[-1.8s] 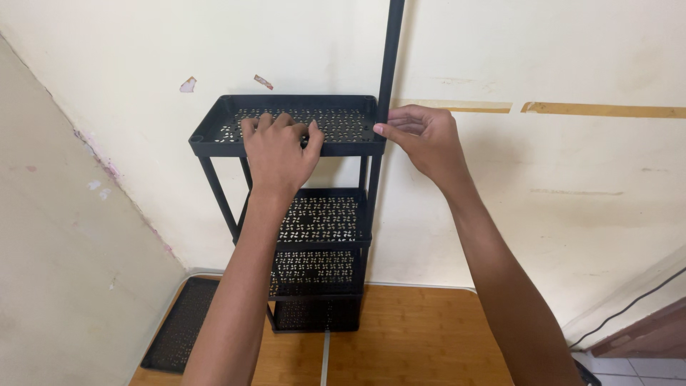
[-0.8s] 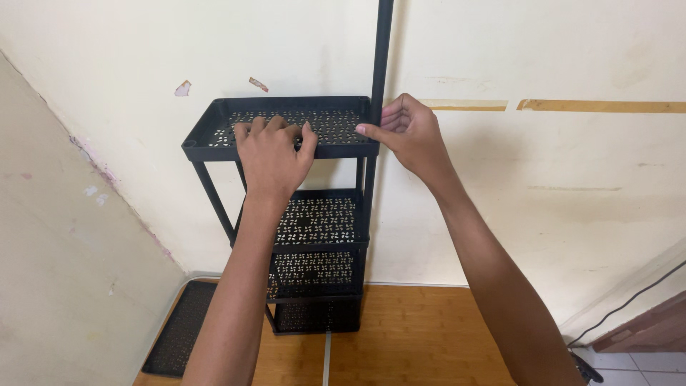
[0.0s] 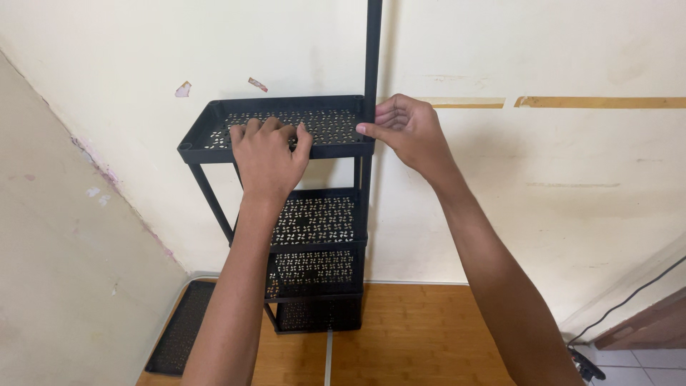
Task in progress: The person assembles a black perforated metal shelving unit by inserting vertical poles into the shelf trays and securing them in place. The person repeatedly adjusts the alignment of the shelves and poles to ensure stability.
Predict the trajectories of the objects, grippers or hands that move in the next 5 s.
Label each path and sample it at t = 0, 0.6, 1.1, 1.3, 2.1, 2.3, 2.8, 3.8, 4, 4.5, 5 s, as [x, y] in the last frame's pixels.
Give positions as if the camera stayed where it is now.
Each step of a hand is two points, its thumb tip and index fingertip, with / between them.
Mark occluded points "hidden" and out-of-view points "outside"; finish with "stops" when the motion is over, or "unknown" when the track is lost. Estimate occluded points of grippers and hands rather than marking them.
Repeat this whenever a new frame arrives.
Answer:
black pole: [372, 58] [374, 59] [372, 61] [368, 61] [373, 64] [372, 64] [372, 66] [394, 63] [393, 62] [386, 59] [392, 57]
left hand: [300, 126]/[293, 136] [300, 127]/[294, 138] [299, 127]/[291, 138] [297, 126]/[289, 137] [299, 126]/[289, 138] [297, 127]/[290, 137] [301, 127]/[292, 138] [295, 136]/[290, 146] [294, 136]/[290, 143] [313, 132]/[307, 148] [317, 129]/[311, 148]
right hand: [359, 128]/[370, 120] [361, 128]/[367, 120] [360, 130]/[368, 123] [361, 129]/[360, 113] [356, 136]/[366, 122] [362, 134]/[358, 117] [356, 139]/[369, 129] [367, 128]/[388, 123] [372, 128]/[379, 116] [368, 127]/[389, 119] [375, 125]/[381, 108]

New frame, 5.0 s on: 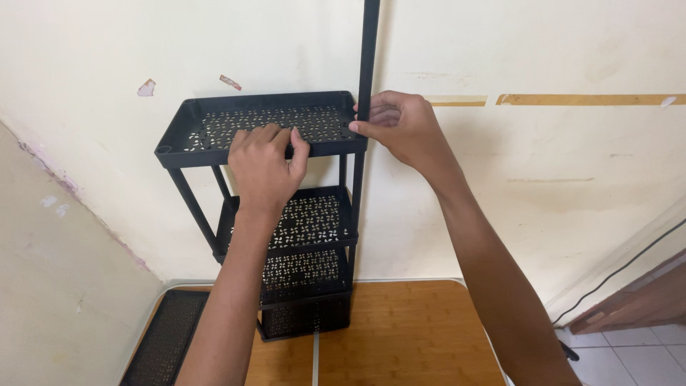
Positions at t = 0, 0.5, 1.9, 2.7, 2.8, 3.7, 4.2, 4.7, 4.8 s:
black pole: [368, 56] [323, 59] [59, 295] [138, 333] [142, 336] [114, 316] hidden hidden hidden
left hand: [293, 131]/[286, 150] [288, 135]/[288, 123] [27, 358]/[19, 344] [109, 372]/[103, 361] [115, 370]/[110, 360] [94, 314]/[89, 299] [98, 254]/[89, 231] [145, 161]/[153, 155] [159, 158]/[168, 155]
right hand: [353, 126]/[358, 108] [317, 131]/[319, 95] [95, 261]/[88, 236] [164, 309]/[157, 292] [167, 311]/[161, 294] [123, 273]/[111, 253] [76, 241]/[56, 206] [154, 164]/[131, 134] [171, 167]/[153, 137]

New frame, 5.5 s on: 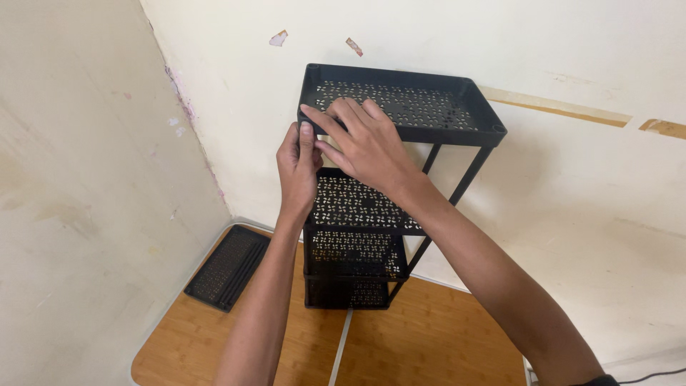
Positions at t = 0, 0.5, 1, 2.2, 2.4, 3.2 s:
left hand: [305, 125]/[319, 144] [296, 127]/[316, 157] [296, 128]/[310, 161] [290, 123]/[295, 164] [285, 124]/[285, 163] [255, 101]/[271, 142]
right hand: [316, 144]/[310, 107] [311, 142]/[308, 114] [312, 144]/[307, 113] [307, 143]/[301, 113] [323, 137]/[316, 121] [464, 106]/[442, 121]

